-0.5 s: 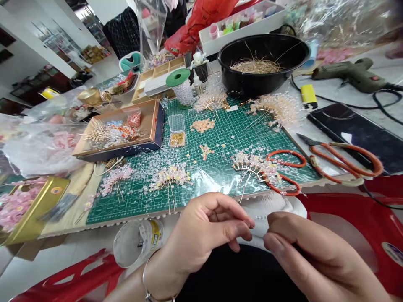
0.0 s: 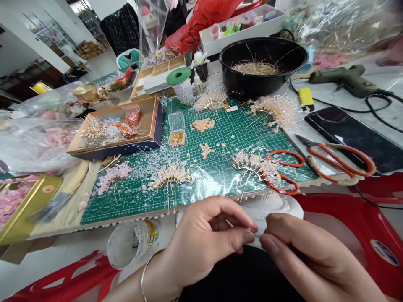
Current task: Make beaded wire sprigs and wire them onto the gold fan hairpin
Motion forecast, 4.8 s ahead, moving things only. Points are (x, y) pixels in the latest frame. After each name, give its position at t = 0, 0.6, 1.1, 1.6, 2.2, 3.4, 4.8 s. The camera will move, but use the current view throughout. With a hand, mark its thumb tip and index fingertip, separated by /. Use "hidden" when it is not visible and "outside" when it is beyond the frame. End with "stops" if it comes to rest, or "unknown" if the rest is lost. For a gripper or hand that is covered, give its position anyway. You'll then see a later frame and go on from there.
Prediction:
thin wire with beads: (257, 237) (252, 229) (263, 205) (268, 216) (260, 232) (257, 239) hidden
left hand: (262, 238)/(254, 233) (246, 222)/(250, 223) (207, 156)/(203, 162) (230, 168)/(234, 177) (255, 223)/(245, 225) (252, 234)/(265, 233) (183, 135)/(180, 130)
right hand: (258, 235)/(276, 264) (251, 223)/(253, 241) (272, 205)/(276, 232) (275, 212)/(288, 246) (268, 241)/(271, 265) (261, 233)/(276, 263) unknown

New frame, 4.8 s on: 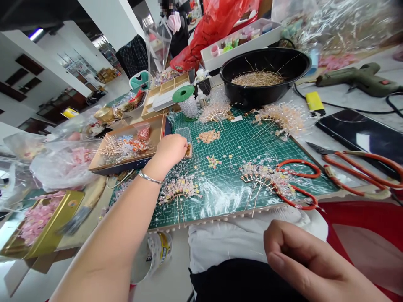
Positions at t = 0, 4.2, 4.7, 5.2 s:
thin wire with beads: hidden (277, 296) (272, 296) (265, 280)
left hand: (190, 149)/(187, 143) (275, 300)/(272, 293) outside (257, 286)/(271, 290)

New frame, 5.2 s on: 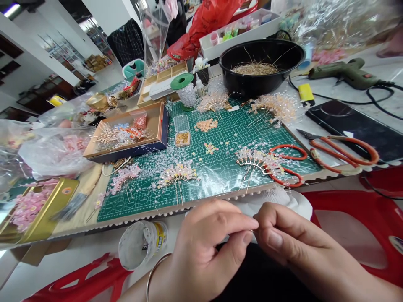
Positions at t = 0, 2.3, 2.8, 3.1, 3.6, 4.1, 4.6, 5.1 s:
thin wire with beads: (256, 231) (238, 216) (252, 229) (250, 232) (251, 235) (249, 230) (249, 219) (251, 219)
left hand: (250, 234)/(261, 232) (242, 218)/(246, 215) (251, 233)/(256, 229) (253, 237)/(257, 230) (252, 239)/(258, 234) (249, 236)/(254, 222) (245, 220)/(243, 218) (249, 219)/(245, 217)

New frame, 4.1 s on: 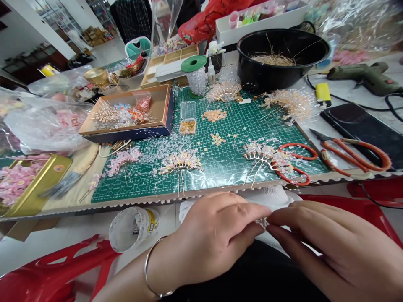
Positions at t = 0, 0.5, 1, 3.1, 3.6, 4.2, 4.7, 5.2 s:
thin wire with beads: (264, 222) (263, 211) (266, 211) (258, 211) (257, 208) (255, 207) (249, 206) (256, 213)
left hand: (265, 228)/(272, 214) (262, 212)/(257, 209) (268, 211)/(259, 209) (265, 216)/(258, 214) (261, 211)/(256, 208) (256, 200)/(252, 203) (250, 196)/(248, 201) (261, 206)/(258, 213)
right hand: (274, 229)/(271, 231) (273, 218)/(273, 227) (272, 220)/(272, 229) (268, 224)/(270, 235) (260, 209)/(263, 231) (255, 198)/(250, 191) (254, 212)/(257, 228) (257, 216)/(257, 213)

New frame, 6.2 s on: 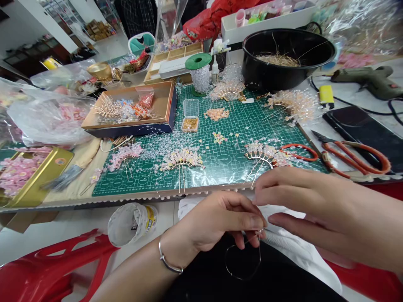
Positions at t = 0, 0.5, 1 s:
thin wire with beads: (258, 235) (266, 242) (262, 237)
left hand: (269, 226)/(262, 225) (275, 235)/(267, 235) (274, 228)/(266, 231)
right hand: (276, 212)/(258, 209) (273, 177)/(268, 184) (276, 220)/(254, 216)

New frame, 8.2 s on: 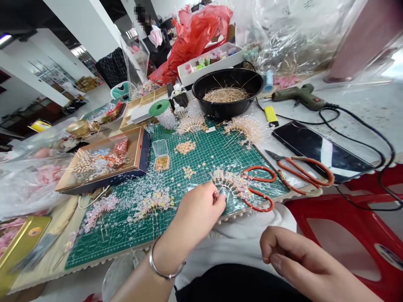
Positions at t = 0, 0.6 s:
gold fan hairpin with pink beaded sprigs: (229, 185) (203, 144)
left hand: (223, 196)/(219, 206) (194, 161)/(194, 170)

